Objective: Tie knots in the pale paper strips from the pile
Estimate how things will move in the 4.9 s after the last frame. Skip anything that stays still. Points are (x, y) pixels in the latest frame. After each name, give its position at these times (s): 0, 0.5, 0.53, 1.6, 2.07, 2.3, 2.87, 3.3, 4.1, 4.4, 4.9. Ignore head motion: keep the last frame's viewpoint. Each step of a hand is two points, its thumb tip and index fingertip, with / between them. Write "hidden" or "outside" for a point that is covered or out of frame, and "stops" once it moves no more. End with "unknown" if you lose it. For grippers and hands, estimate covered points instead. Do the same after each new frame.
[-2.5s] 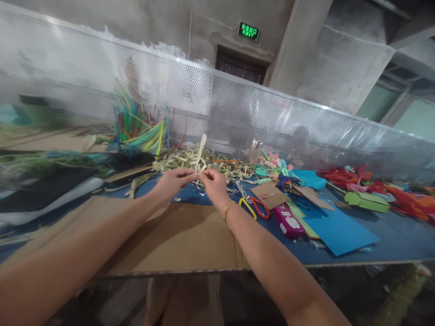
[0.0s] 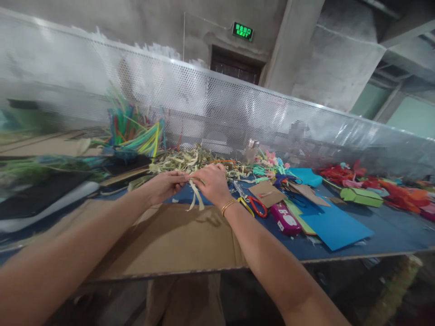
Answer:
left hand: (191, 180)/(186, 178) (190, 183)/(187, 180) (190, 183)/(187, 180) (193, 178)/(191, 175) (192, 178)/(187, 173) (192, 179)/(186, 174) (191, 180)/(186, 174) (189, 182)/(190, 176) (190, 182)/(191, 178) (187, 175)/(184, 173) (185, 171)/(180, 169)

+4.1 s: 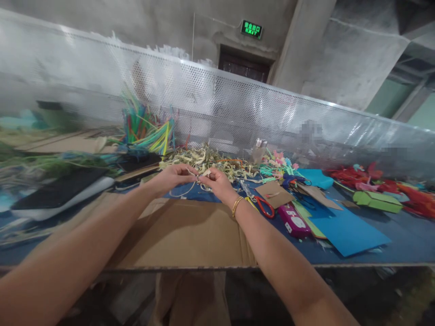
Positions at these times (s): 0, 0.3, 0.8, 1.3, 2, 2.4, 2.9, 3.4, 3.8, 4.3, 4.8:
pale paper strip: (198, 178) (198, 177) (194, 175) (194, 175) (196, 174) (198, 173) (199, 173) (201, 173) (199, 172) (201, 170) (199, 167)
left hand: (198, 180)/(199, 176) (196, 173)/(192, 171) (193, 169)/(189, 167) (193, 168)/(189, 167) (195, 169)/(190, 169) (198, 172)/(194, 170) (200, 176)/(198, 174) (201, 181)/(201, 173) (200, 171)/(200, 171) (203, 174)/(205, 169) (203, 172)/(200, 170)
right hand: (199, 177)/(204, 180) (203, 175)/(202, 174) (202, 177)/(198, 179) (202, 177)/(196, 177) (202, 176)/(198, 169) (206, 173)/(200, 169) (202, 173)/(201, 170) (204, 171)/(207, 170) (204, 170)/(209, 169) (206, 169)/(211, 168) (201, 172)/(208, 169)

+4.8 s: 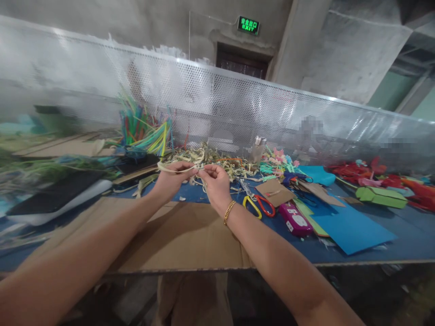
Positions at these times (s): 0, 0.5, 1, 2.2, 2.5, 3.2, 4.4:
pale paper strip: (196, 167) (187, 169) (188, 175) (194, 176) (193, 175) (195, 175) (198, 175)
left hand: (201, 172)/(197, 170) (190, 165)/(185, 163) (192, 167)/(189, 166) (201, 177)/(194, 174) (199, 177)/(193, 173) (201, 178)/(195, 174) (202, 177)/(197, 174)
right hand: (199, 171)/(205, 168) (196, 179)/(186, 172) (191, 177)/(187, 177) (200, 176)/(200, 178) (197, 176)/(197, 178) (199, 175)/(200, 176) (200, 176)/(202, 178)

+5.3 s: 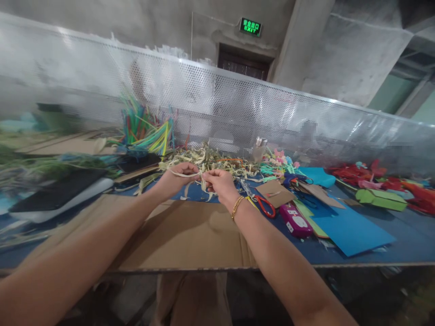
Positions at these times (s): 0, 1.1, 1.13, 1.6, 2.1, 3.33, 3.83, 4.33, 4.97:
pale paper strip: (200, 175) (204, 192) (204, 192) (205, 188) (204, 182) (200, 170) (198, 171) stops
left hand: (203, 177)/(199, 175) (201, 196)/(203, 192) (201, 195)/(203, 191) (206, 185)/(205, 191) (204, 181)/(206, 185) (200, 173)/(200, 170) (200, 173)/(201, 170) (199, 173)/(197, 168) (200, 175)/(199, 167)
right hand: (202, 175)/(204, 176) (218, 166)/(222, 170) (219, 166)/(223, 170) (221, 164)/(224, 169) (219, 168)/(219, 170) (213, 164)/(218, 169) (197, 175)/(199, 181) (195, 182)/(197, 187) (201, 174)/(200, 173)

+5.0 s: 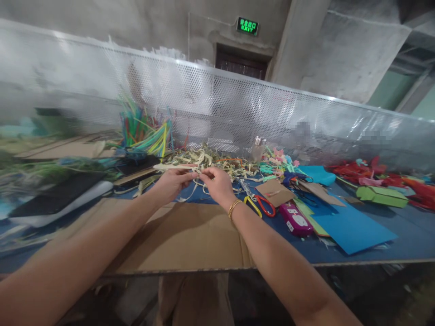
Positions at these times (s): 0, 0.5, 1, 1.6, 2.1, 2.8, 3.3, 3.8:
left hand: (199, 175)/(198, 167) (201, 176)/(196, 178) unknown
right hand: (200, 175)/(199, 174) (199, 177)/(200, 180) (204, 176)/(205, 180) (204, 177)/(206, 181) (193, 179)/(198, 180) (186, 188)/(190, 192) (188, 184)/(192, 192) unknown

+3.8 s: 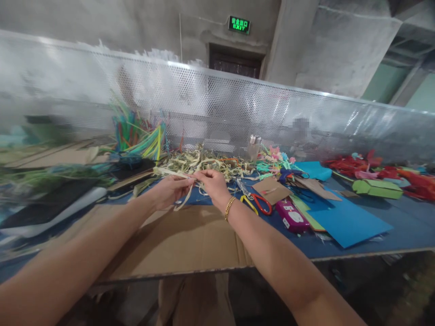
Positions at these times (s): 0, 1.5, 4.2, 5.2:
pale paper strip: (192, 180) (192, 172) (201, 175) (200, 168)
left hand: (196, 182)/(196, 181) (192, 175)/(191, 175) (203, 178)/(199, 174) (200, 173)/(199, 172)

